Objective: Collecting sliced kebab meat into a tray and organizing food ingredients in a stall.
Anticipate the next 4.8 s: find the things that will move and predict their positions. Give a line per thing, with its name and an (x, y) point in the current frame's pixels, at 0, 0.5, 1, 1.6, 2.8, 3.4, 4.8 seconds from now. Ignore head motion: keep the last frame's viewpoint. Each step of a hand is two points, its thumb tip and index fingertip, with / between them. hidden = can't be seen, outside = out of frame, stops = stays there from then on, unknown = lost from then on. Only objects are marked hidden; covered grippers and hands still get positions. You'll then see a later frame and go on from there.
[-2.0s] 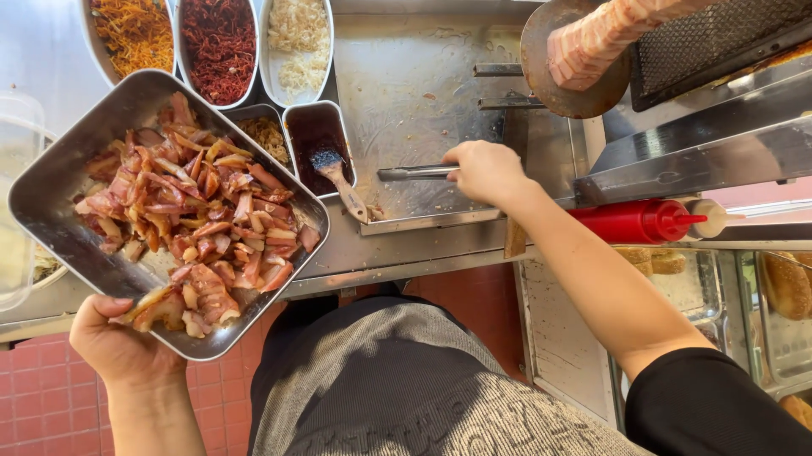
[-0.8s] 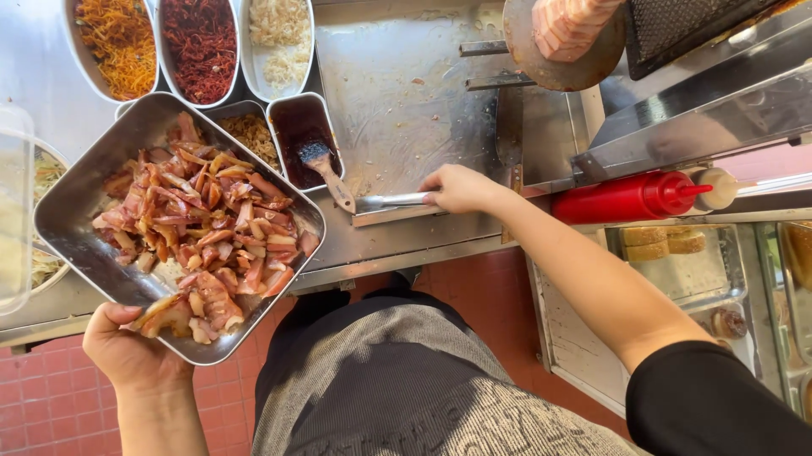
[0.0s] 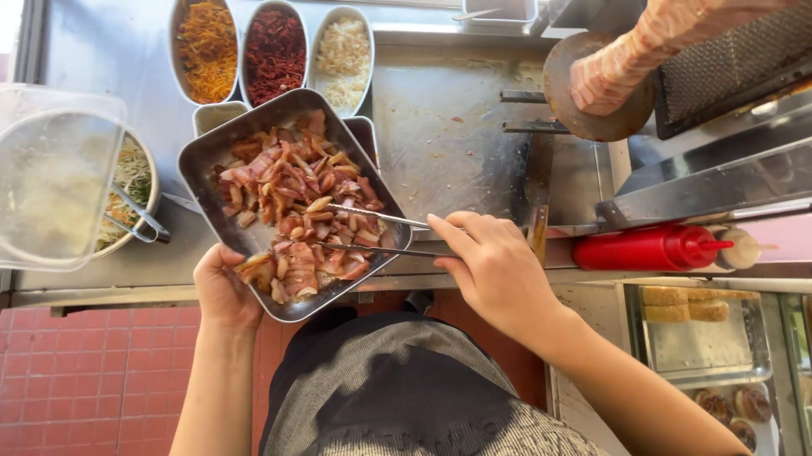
metal tray of sliced meat: (294, 203) (253, 201) (219, 222) (233, 229) (245, 243) (114, 229) (407, 194)
long metal meat tongs: (400, 236) (479, 188) (437, 216) (451, 200) (349, 239) (201, 220) (445, 212)
left hand: (236, 253)/(252, 225) (196, 263)/(209, 230) (167, 294)/(180, 251) (183, 294)/(199, 259) (221, 268)/(235, 255) (161, 247)/(176, 238) (244, 232)/(254, 229)
right hand: (440, 263)/(433, 221) (505, 202)/(503, 186) (463, 224)/(453, 204) (480, 211)/(473, 196) (388, 270)/(384, 224) (246, 268)/(254, 215) (503, 244)/(480, 231)

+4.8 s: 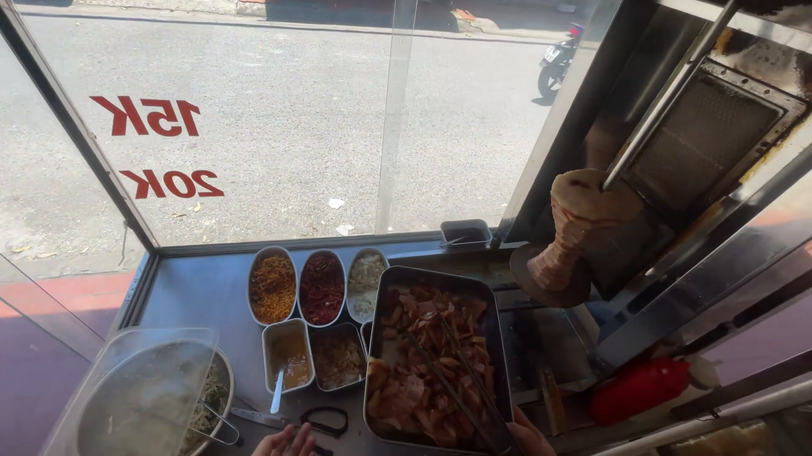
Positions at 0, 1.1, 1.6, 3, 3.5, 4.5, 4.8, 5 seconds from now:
metal tray of sliced meat: (438, 360) (353, 327) (195, 278) (194, 287) stops
long metal meat tongs: (467, 386) (392, 356) (223, 294) (244, 339) (263, 417) (205, 402) stops
large clear plastic lid: (140, 403) (142, 420) outside (118, 437) (25, 355) (188, 283) (190, 282) (205, 261)
mesh colander of shredded cabbage: (157, 405) (155, 434) outside (171, 427) stops
left hand: (286, 428)/(293, 426) outside outside outside outside (186, 342)/(190, 336) (207, 334)/(212, 328) (259, 333)/(257, 320)
right hand: (528, 409)/(503, 402) (425, 373)/(418, 356) (243, 306)/(243, 290) (269, 363)/(262, 364) (290, 437)/(284, 432) (356, 407)/(357, 399) (395, 375)/(394, 367) (409, 325)/(408, 319)

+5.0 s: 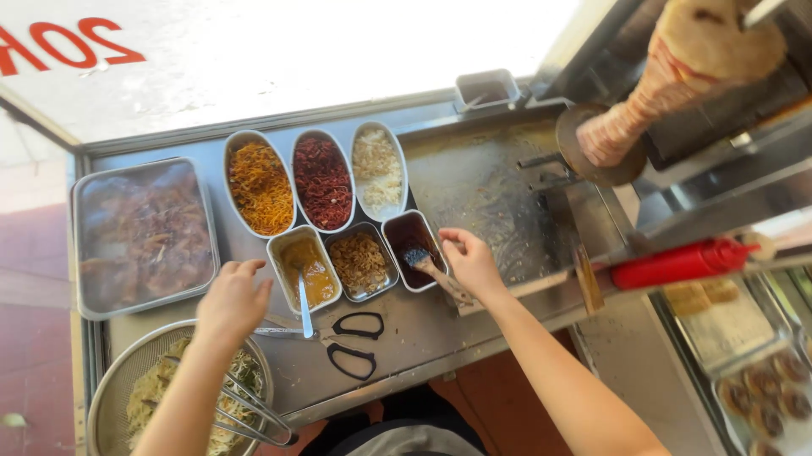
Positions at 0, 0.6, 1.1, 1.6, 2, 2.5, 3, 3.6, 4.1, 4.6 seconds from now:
oval dish of dark red shreds: (322, 181) (322, 181) (305, 188) (317, 176) stops
oval dish of white shreds: (379, 171) (373, 168) (360, 175) (372, 166) stops
tub of yellow sauce: (303, 269) (293, 272) (277, 273) (282, 258) stops
metal tub of fried shallots: (360, 262) (360, 262) (360, 262) (380, 260) (375, 286) (365, 321) (359, 324) (362, 290) (364, 287) (360, 299)
small clear plastic lid: hidden hidden hidden hidden hidden (352, 252) (350, 253) (374, 267) (363, 285) (359, 298)
left hand: (268, 281)/(259, 263) (269, 275)/(259, 261) (256, 284)/(241, 265) (378, 291)/(363, 289) (363, 305)/(354, 313) (351, 350)/(342, 357) (352, 347)/(325, 341) (361, 314)/(344, 295) (344, 301)/(344, 285) (322, 307)/(350, 293)
right hand: (445, 243)/(441, 234) (398, 191)/(397, 168) (405, 198)/(407, 185) (455, 238)/(461, 221) (408, 250)/(401, 238) (381, 254)/(384, 234) (378, 254)/(389, 256) (389, 293)/(397, 286) (371, 350)/(378, 322) (402, 295)/(393, 292)

